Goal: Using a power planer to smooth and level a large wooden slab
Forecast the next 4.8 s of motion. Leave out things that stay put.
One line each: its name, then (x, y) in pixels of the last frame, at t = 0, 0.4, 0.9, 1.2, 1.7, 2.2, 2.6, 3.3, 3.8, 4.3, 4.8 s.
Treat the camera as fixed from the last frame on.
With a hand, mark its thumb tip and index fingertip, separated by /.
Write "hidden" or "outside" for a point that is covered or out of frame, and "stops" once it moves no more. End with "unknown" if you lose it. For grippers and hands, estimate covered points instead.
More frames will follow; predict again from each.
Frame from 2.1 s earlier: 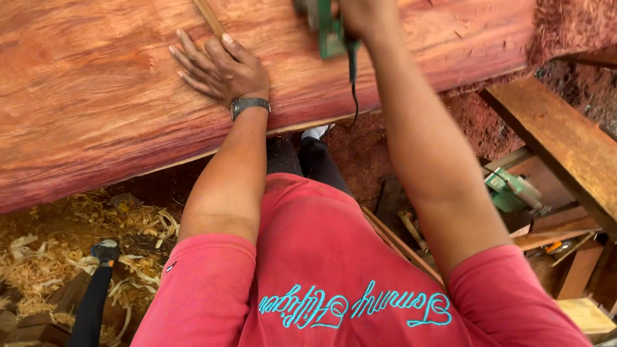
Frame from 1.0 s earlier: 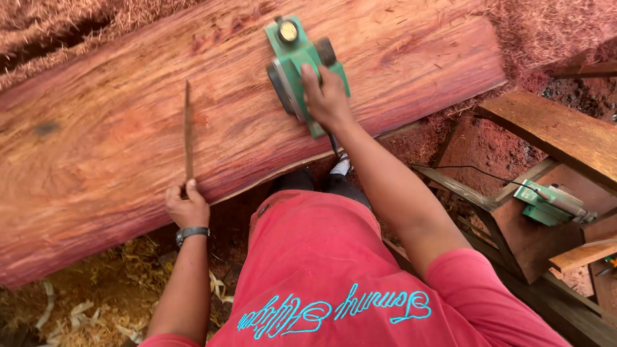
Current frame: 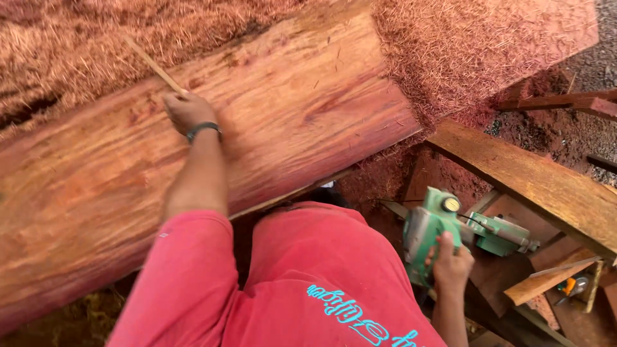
green electric hand planer: (434, 234) (365, 180) (291, 114) (257, 56) (324, 101) (362, 175) (346, 144) (301, 44) (319, 74) (369, 169) (349, 123)
thin pointed wooden stick: (156, 67) (204, 95) (211, 99) (214, 101) (215, 111) (210, 111) (212, 109) (213, 102) (212, 116) (208, 116) (209, 111)
left hand: (181, 92)/(181, 97) (219, 139)/(209, 139) (224, 146)/(216, 144) (226, 151)/(221, 151) (225, 152)/(220, 151) (220, 148)/(215, 146) (221, 151)/(216, 148) (226, 155)/(221, 153) (220, 155)/(217, 153) stops
right hand: (447, 232)/(435, 242) (366, 197)/(370, 204) (290, 119)/(299, 135) (252, 45)/(264, 67) (319, 108)/(324, 108) (361, 189)/(371, 198) (345, 152)/(355, 165) (289, 27)/(307, 45) (321, 54)/(322, 77) (386, 191)/(380, 201) (364, 138)/(357, 156)

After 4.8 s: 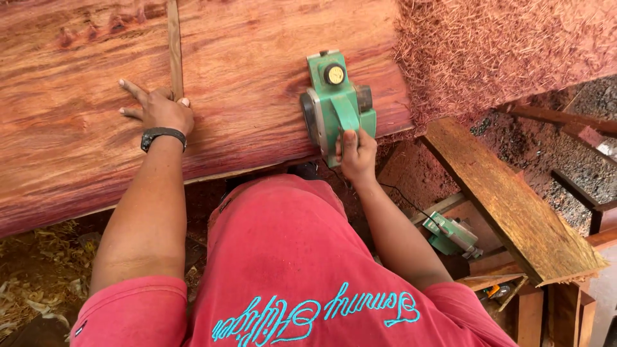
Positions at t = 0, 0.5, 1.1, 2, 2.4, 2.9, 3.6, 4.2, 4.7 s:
green electric hand planer: (337, 106) (319, 5) (321, 58) (323, 133) (301, 71) (307, 118) (304, 149) (274, 68) (281, 112)
thin pointed wooden stick: (174, 45) (177, 42) (176, 54) (179, 60) (180, 66) (181, 72) (181, 67) (183, 69) (182, 72)
left hand: (183, 102)/(178, 103) (186, 106)/(182, 101) (181, 100)/(182, 100) (186, 101)/(182, 93) (186, 102)/(185, 95) (187, 97)/(185, 90) (187, 97)/(182, 88) (189, 101)/(187, 96) (190, 95)/(183, 88)
right hand: (350, 129)/(338, 145) outside/(324, 25) (328, 45)/(322, 70) (332, 160)/(326, 167) (309, 64)/(305, 85) (316, 139)/(311, 153) (313, 178)/(308, 182) (279, 58)/(278, 81) (290, 129)/(287, 147)

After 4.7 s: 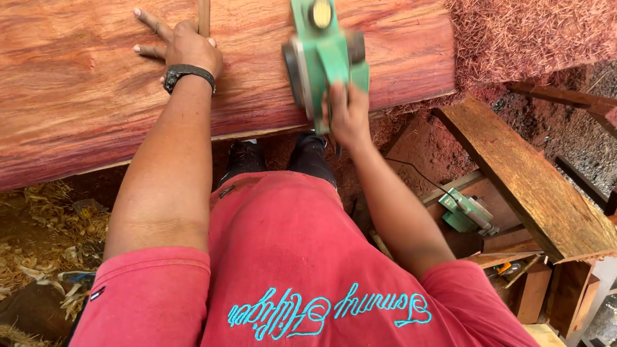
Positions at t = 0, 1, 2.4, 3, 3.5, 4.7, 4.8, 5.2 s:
green electric hand planer: (326, 63) (309, 36) (354, 84) outside (372, 0) outside outside outside
thin pointed wooden stick: (203, 15) outside outside outside outside outside outside outside
left hand: (211, 44)/(203, 35) (213, 50)/(202, 37) (216, 47)/(205, 35) (217, 60)/(210, 47) (214, 52)/(204, 44) (271, 68)/outside (270, 67)/outside (272, 72)/outside
right hand: (336, 83)/(325, 105) (310, 50)/(310, 84) (366, 111)/(350, 124) outside (390, 5)/(368, 39) outside/(367, 30) outside outside

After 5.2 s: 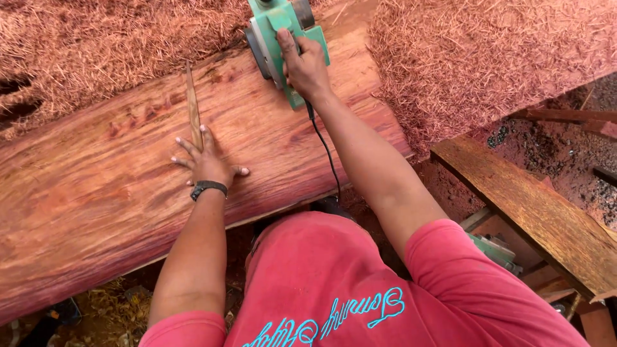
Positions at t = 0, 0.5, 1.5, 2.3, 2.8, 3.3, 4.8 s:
green electric hand planer: (286, 40) (350, 165) (330, 116) (306, 51) (365, 182) (353, 152) (346, 181)
left hand: (252, 171)/(202, 124) (248, 169)/(196, 123) (258, 159)/(210, 115) (267, 159)/(212, 115) (258, 155)/(208, 112) (259, 156)/(209, 114) (264, 158)/(207, 112)
right hand: (280, 31)/(288, 62) (361, 180)/(356, 192) (345, 125)/(336, 146) (314, 40)/(309, 66) (380, 200)/(369, 212) (368, 169)/(356, 183) (361, 204)/(354, 215)

